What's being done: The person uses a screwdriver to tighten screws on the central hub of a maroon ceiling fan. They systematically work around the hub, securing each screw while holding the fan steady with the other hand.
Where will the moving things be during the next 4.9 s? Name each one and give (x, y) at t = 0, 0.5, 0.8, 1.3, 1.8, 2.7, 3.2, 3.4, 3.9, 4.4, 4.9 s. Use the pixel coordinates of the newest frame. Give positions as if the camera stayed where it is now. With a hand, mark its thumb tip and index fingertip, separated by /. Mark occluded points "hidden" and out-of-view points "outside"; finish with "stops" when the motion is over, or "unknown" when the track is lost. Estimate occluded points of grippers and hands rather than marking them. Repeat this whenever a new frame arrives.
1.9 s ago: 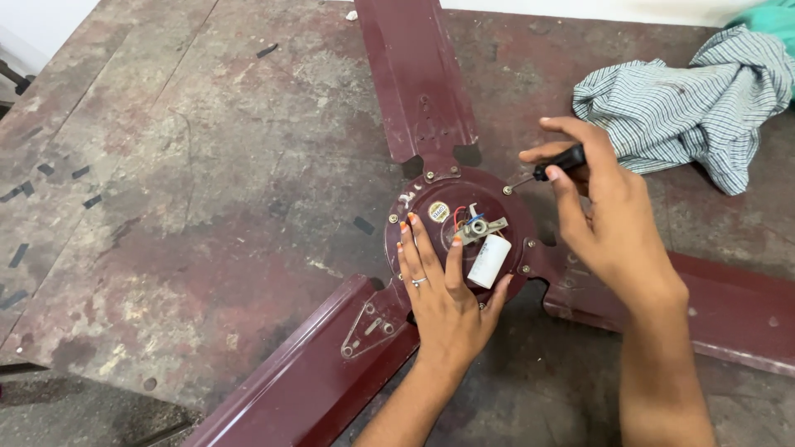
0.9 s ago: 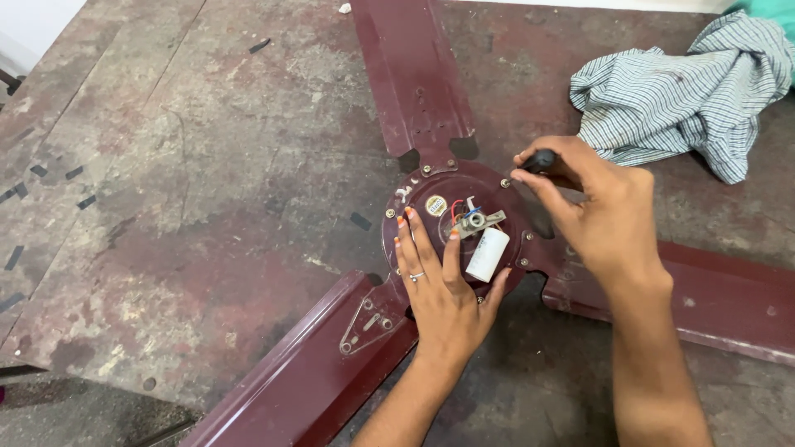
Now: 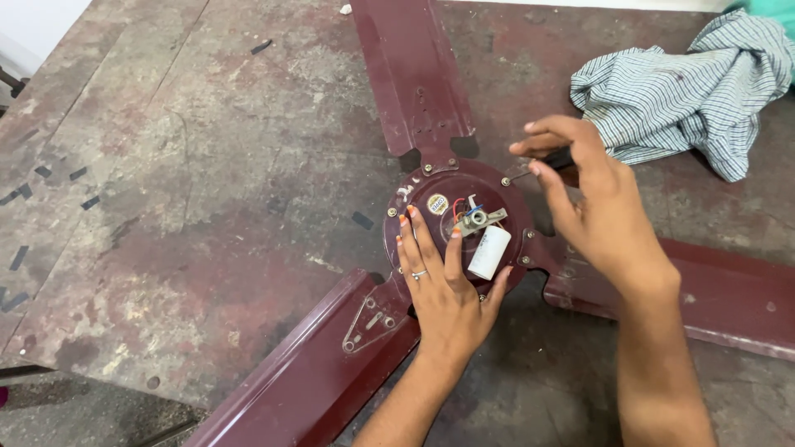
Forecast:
black-handled screwdriver: (549, 163) (536, 173) (541, 173) (549, 164) (542, 170) (558, 154) (559, 153) (556, 154) (543, 159) (540, 169) (585, 168)
right hand: (535, 163)/(537, 120) (531, 182)/(523, 157) (533, 183)/(525, 155) (547, 172)/(550, 139) (534, 176)/(540, 147) (559, 156)/(570, 103) (574, 156)/(568, 105) (569, 158)/(563, 108) (538, 166)/(549, 137) (537, 182)/(556, 164) (571, 153)/(615, 163)

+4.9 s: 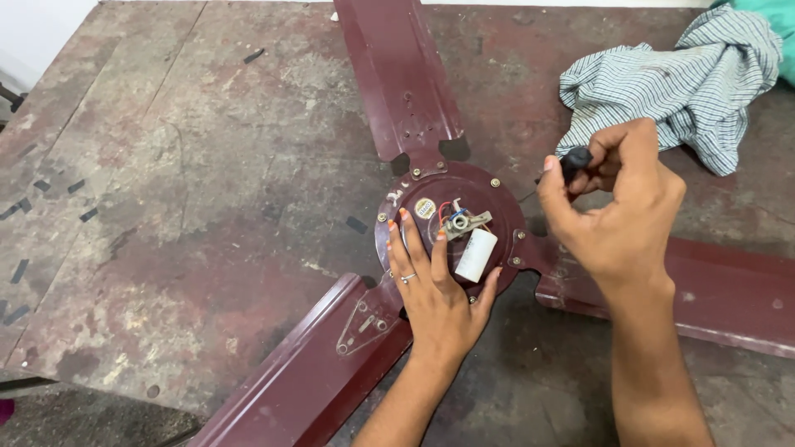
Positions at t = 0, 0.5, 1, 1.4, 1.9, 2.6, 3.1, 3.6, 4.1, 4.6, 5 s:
black-handled screwdriver: (565, 169) (523, 152) (390, 172) (391, 175) (390, 176) (392, 177) (393, 177) (389, 175) (379, 190) stops
left hand: (496, 268)/(438, 232) (495, 268)/(439, 233) (493, 272)/(458, 221) (496, 275)/(462, 222) (494, 278)/(459, 224) (493, 281)/(463, 225) (494, 282)/(463, 225) (495, 280)/(460, 226) (489, 278)/(452, 233) (491, 273)/(449, 225) (494, 274)/(452, 221)
right hand: (552, 154)/(594, 163) (542, 149)/(583, 120) (407, 171)/(380, 135) (411, 176)/(387, 140) (404, 169)/(378, 135) (409, 172)/(384, 140) (408, 173)/(385, 139) (400, 182)/(379, 142) (389, 194)/(371, 163) stops

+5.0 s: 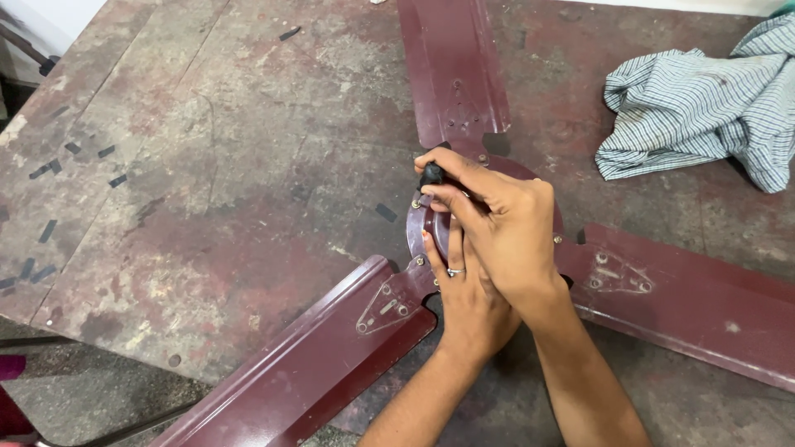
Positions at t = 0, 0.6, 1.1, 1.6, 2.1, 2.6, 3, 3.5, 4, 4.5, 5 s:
black-handled screwdriver: (430, 178) (439, 175) (438, 179) (438, 184) (441, 188) (435, 193) (436, 194) (444, 182) (442, 182) (439, 190) (434, 199)
right hand: (440, 182)/(428, 152) (451, 181)/(435, 138) (445, 191)/(438, 160) (444, 195)/(438, 165) (450, 203)/(433, 166) (442, 206)/(433, 169) (443, 205)/(434, 170) (456, 194)/(445, 156) (452, 196)/(441, 156) (449, 204)/(432, 164) (444, 212)/(429, 172)

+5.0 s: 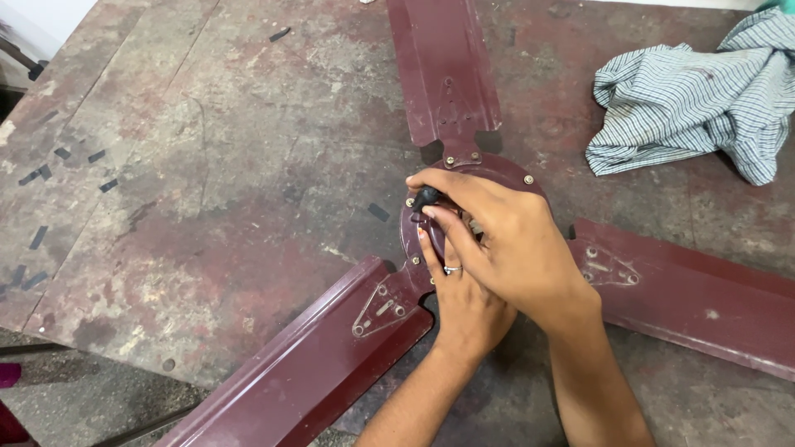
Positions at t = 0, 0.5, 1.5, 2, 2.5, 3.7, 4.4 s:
black-handled screwdriver: (424, 199) (430, 189) (442, 177) (432, 183) (433, 185) (436, 178) (437, 179)
left hand: (517, 270)/(498, 217) (514, 269)/(489, 217) (516, 267)/(487, 220) (513, 267)/(482, 218) (512, 265)/(474, 229) (513, 267)/(493, 217) (513, 266)/(491, 218)
right hand: (434, 212)/(418, 172) (442, 201)/(427, 161) (458, 182)/(449, 143) (443, 195)/(428, 156) (433, 198)/(438, 168) (449, 185)/(436, 153) (450, 185)/(440, 152)

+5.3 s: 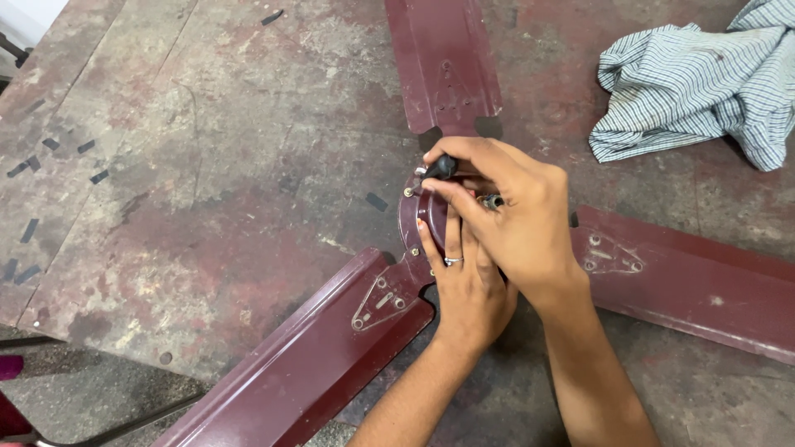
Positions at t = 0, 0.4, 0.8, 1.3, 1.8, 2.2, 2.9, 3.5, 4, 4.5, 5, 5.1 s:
black-handled screwdriver: (437, 170) (433, 178) (439, 181) (443, 197) (444, 196) (429, 175) (441, 161) (436, 162) (438, 163) (439, 165) (438, 174) (451, 168)
left hand: (518, 255)/(483, 219) (510, 259)/(487, 208) (518, 259)/(484, 209) (519, 261)/(489, 206) (522, 263)/(492, 206) (510, 263)/(494, 209) (517, 257)/(492, 208) (519, 262)/(492, 208) (521, 258)/(482, 215) (523, 264)/(496, 207) (519, 264)/(495, 209) (522, 256)/(483, 214)
right hand: (431, 180)/(434, 147) (419, 191)/(428, 162) (418, 186)/(452, 169) (413, 189)/(467, 185) (408, 194)/(464, 186) (430, 188)/(417, 162) (444, 168)/(444, 142) (434, 180)/(432, 132) (427, 177)/(437, 141) (428, 175)/(441, 150) (431, 185)/(450, 162) (439, 177)/(455, 145)

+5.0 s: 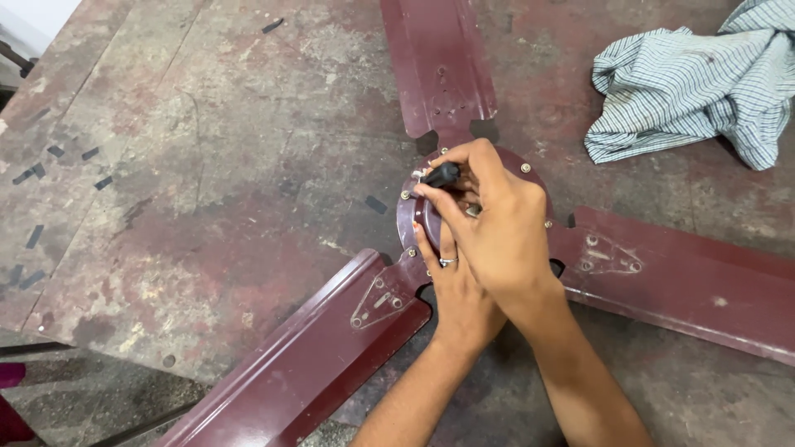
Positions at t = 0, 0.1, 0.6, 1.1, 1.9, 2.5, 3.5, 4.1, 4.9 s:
black-handled screwdriver: (436, 178) (449, 171) (564, 201) (559, 287) (553, 295) (542, 304) (539, 283) (530, 284) (539, 287)
left hand: (517, 266)/(493, 212) (519, 258)/(481, 217) (433, 244)/(424, 208) (454, 239)/(448, 208) stops
right hand: (429, 188)/(448, 165) (437, 180)/(452, 149) (559, 207)/(591, 174) (570, 312)/(564, 268) (558, 314)/(555, 281) (518, 321)/(498, 287) (521, 310)/(507, 271) (521, 313)/(503, 268) (535, 311)/(521, 272)

